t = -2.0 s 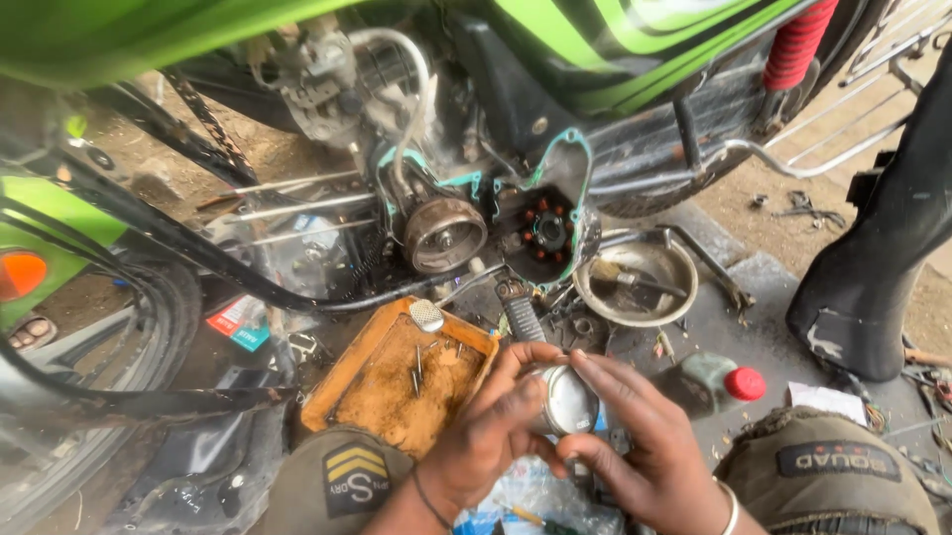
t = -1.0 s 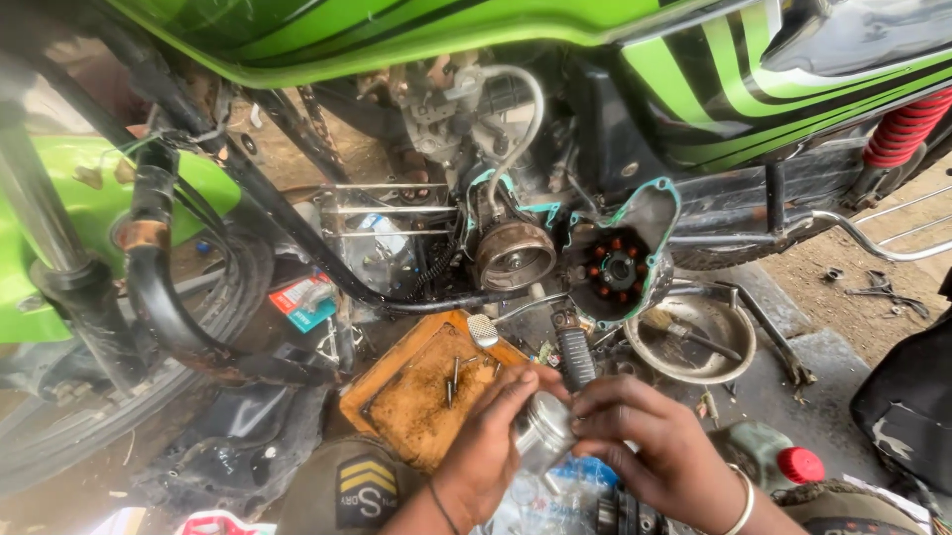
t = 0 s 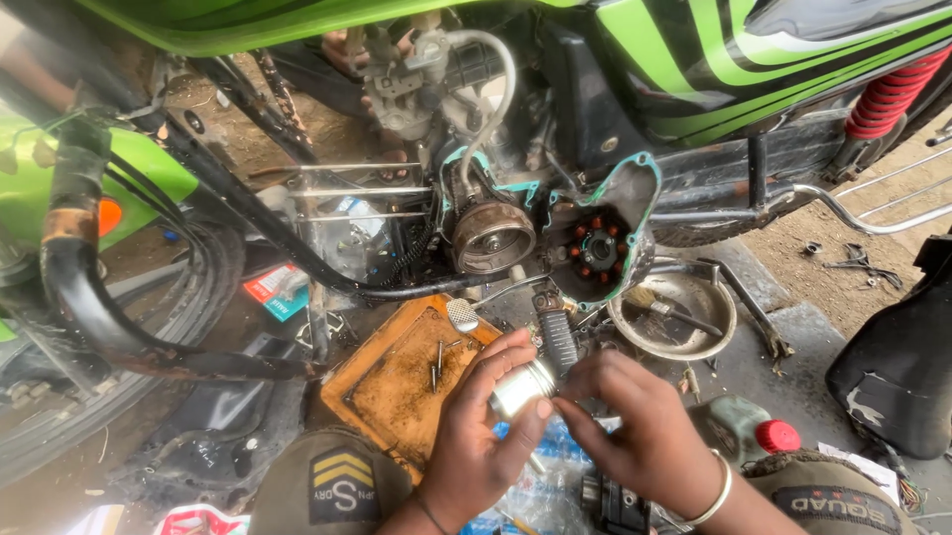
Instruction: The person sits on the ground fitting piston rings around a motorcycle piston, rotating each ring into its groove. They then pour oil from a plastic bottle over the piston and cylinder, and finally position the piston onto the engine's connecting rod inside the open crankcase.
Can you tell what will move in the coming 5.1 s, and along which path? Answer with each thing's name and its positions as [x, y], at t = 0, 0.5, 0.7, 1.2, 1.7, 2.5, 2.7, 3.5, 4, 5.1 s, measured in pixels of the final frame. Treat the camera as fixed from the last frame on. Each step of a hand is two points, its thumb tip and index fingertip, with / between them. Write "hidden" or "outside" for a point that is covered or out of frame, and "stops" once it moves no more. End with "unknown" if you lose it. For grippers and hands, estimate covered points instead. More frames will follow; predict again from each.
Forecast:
silver piston: [522, 389] [529, 388] [525, 384] [526, 384] [534, 387] [528, 384] [527, 381] [526, 382] [537, 386] [531, 368]
left hand: [544, 405]/[529, 355] [550, 395]/[541, 357] [542, 390]/[540, 353] [546, 392]/[540, 356] [547, 403]/[540, 363] [531, 379]/[532, 354] [533, 381]/[533, 352] [517, 367]/[522, 348] [558, 406]/[542, 354] [549, 388]/[533, 345]

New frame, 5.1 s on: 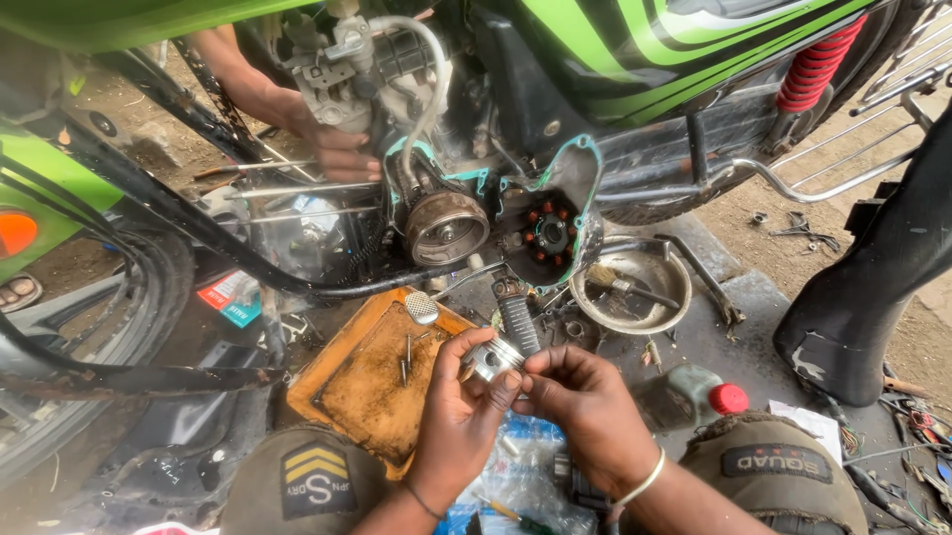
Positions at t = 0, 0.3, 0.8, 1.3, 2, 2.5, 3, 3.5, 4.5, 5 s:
silver piston: [494, 360] [497, 362] [499, 359] [524, 376] [512, 392] [516, 389] [492, 354] [468, 323] [477, 358] [483, 353]
left hand: [511, 379]/[495, 337] [516, 383]/[495, 341] [515, 379]/[494, 328] [520, 377]/[496, 319] [494, 358]/[519, 356] [503, 355]/[525, 359] [484, 335]/[503, 321] [455, 303]/[465, 284] [454, 331]/[474, 335] [460, 331]/[475, 316]
right hand: [528, 384]/[525, 373] [535, 380]/[531, 373] [534, 385]/[531, 377] [537, 406]/[530, 319] [532, 433]/[511, 354] [539, 422]/[523, 354] [540, 407]/[535, 315] [500, 458]/[497, 436] [519, 431]/[521, 419] [518, 431]/[511, 404]

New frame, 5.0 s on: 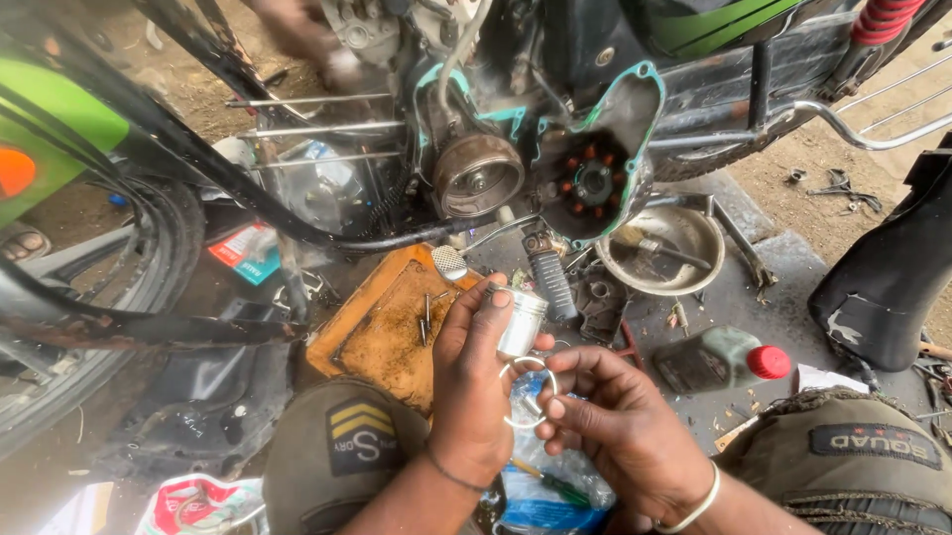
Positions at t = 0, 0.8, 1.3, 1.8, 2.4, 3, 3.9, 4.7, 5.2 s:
silver piston: [519, 322] [540, 317] [540, 316] [542, 317] [549, 326] [552, 328] [570, 369] [567, 348] [576, 357]
thin metal piston ring: [525, 392] [620, 351] [621, 348] [622, 345] [619, 362] [630, 365] [587, 366] [595, 346] [584, 355]
left hand: [496, 299]/[509, 282] [551, 358]/[507, 289] [556, 361]/[507, 293] [558, 362]/[507, 291] [562, 374]/[518, 298] [569, 379]/[518, 300] [547, 348]/[584, 324] [574, 356]/[582, 320] [548, 344]/[588, 343]
right hand: [556, 407]/[547, 377] [620, 380]/[638, 391] [614, 389]/[630, 382] [620, 404]/[634, 378] [615, 430]/[621, 413] [609, 430]/[627, 411] [626, 367]/[625, 347] [583, 392]/[612, 321] [606, 400]/[607, 342]

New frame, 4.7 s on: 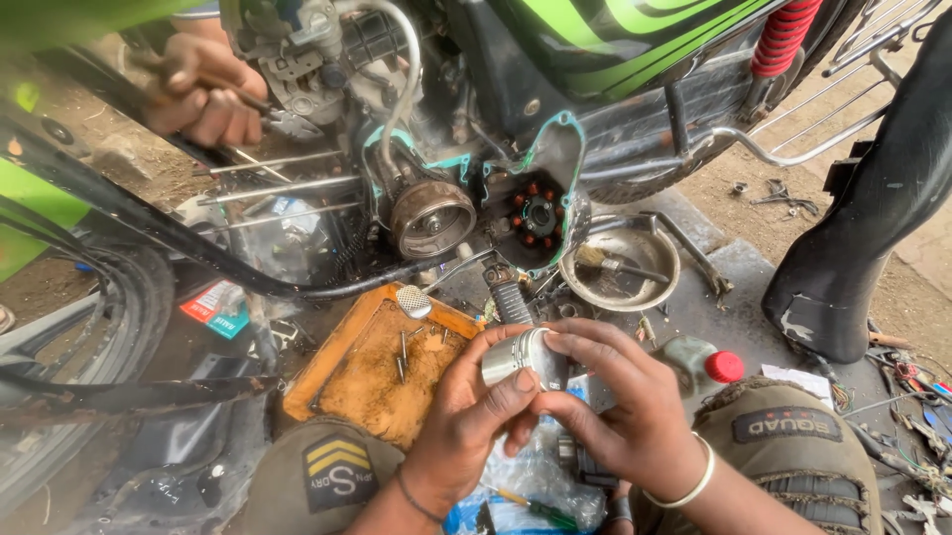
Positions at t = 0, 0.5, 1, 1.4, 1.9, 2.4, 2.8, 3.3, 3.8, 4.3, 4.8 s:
silver piston: [521, 366] [530, 373] [520, 399] [511, 399] [507, 400] [517, 390] [532, 400] [536, 401] [551, 408] [541, 398] [534, 399]
thin metal piston ring: [544, 361] [538, 371] [527, 396] [519, 394] [515, 396] [539, 384] [543, 391] [548, 392] hidden hidden hidden
left hand: [525, 373]/[535, 338] [500, 364]/[542, 359] [495, 349]/[551, 412] [484, 344]/[548, 403] [483, 344]/[545, 391] [541, 418]/[514, 327] [555, 418]/[527, 344] [556, 429]/[526, 365] [579, 440]/[532, 321] [569, 431]/[532, 321] [564, 436]/[530, 320]
right hand: [538, 406]/[557, 336] [561, 411]/[557, 356] [563, 433]/[559, 417] [548, 430]/[559, 404] [555, 417]/[558, 396] [560, 422]/[546, 370] [556, 406]/[549, 387] [560, 408]/[569, 406] [570, 452]/[543, 371] [559, 439]/[543, 353] [547, 438]/[536, 364]

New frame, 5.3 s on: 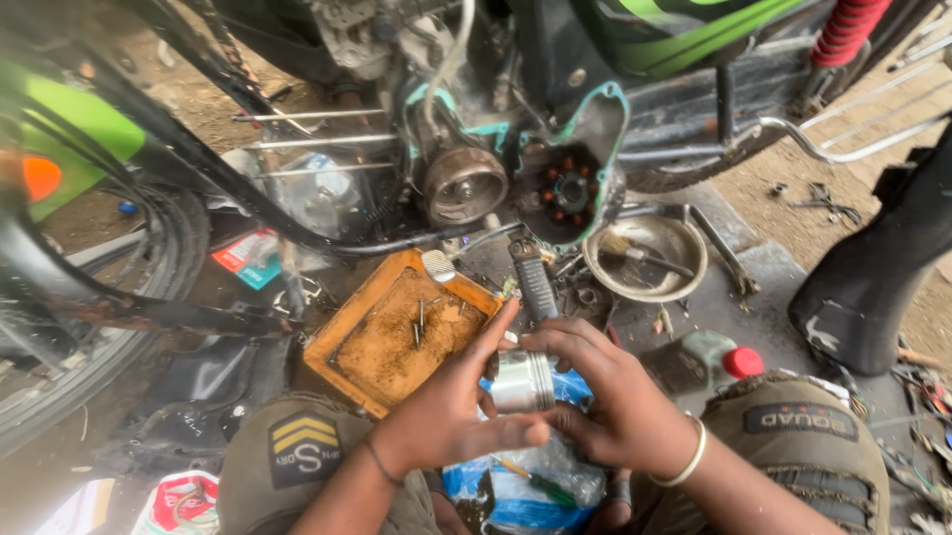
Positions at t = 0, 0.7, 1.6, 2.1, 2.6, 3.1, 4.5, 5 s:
silver piston: [521, 382] [483, 382] [437, 336] [393, 319] [423, 342] [397, 328] [386, 321] [388, 320]
plastic oil bottle with red cap: [701, 364] [701, 364] [701, 364] [686, 340] [751, 337] [678, 273] [553, 215] [552, 209]
left hand: [531, 433]/[511, 305] [488, 415]/[489, 349] [470, 354]/[448, 312] [436, 337]/[410, 300] [421, 306]/[427, 318] [372, 305]/[399, 311] [358, 296]/[388, 293] [358, 300]/[385, 296]
right hand: [549, 419]/[527, 340] [519, 407]/[497, 324] [484, 502]/[459, 423] [499, 419]/[516, 396] [723, 371]/[727, 365] [563, 401]/[573, 363] [467, 307]/[477, 250] [465, 305]/[479, 242]

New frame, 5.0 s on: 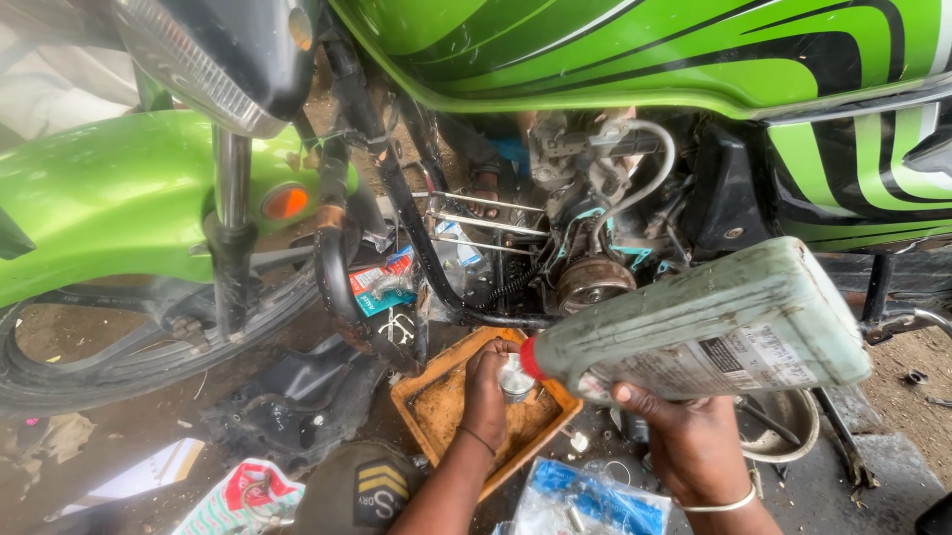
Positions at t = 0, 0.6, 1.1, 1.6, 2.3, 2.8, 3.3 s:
plastic oil bottle with red cap: [707, 330] [708, 328] [704, 335] [688, 333] [877, 443] [730, 373] [728, 359]
left hand: [497, 349]/[518, 353] [492, 338]/[517, 351] [504, 339]/[527, 355] [500, 333]/[521, 353] [518, 343]/[536, 335] [502, 333]/[537, 333] [497, 330]/[536, 339]
right hand: [622, 393]/[646, 342] [623, 391]/[645, 337] [614, 391]/[638, 345] [627, 388]/[637, 347] [932, 475]/[865, 432] [643, 426]/[672, 378] [640, 412]/[664, 369]

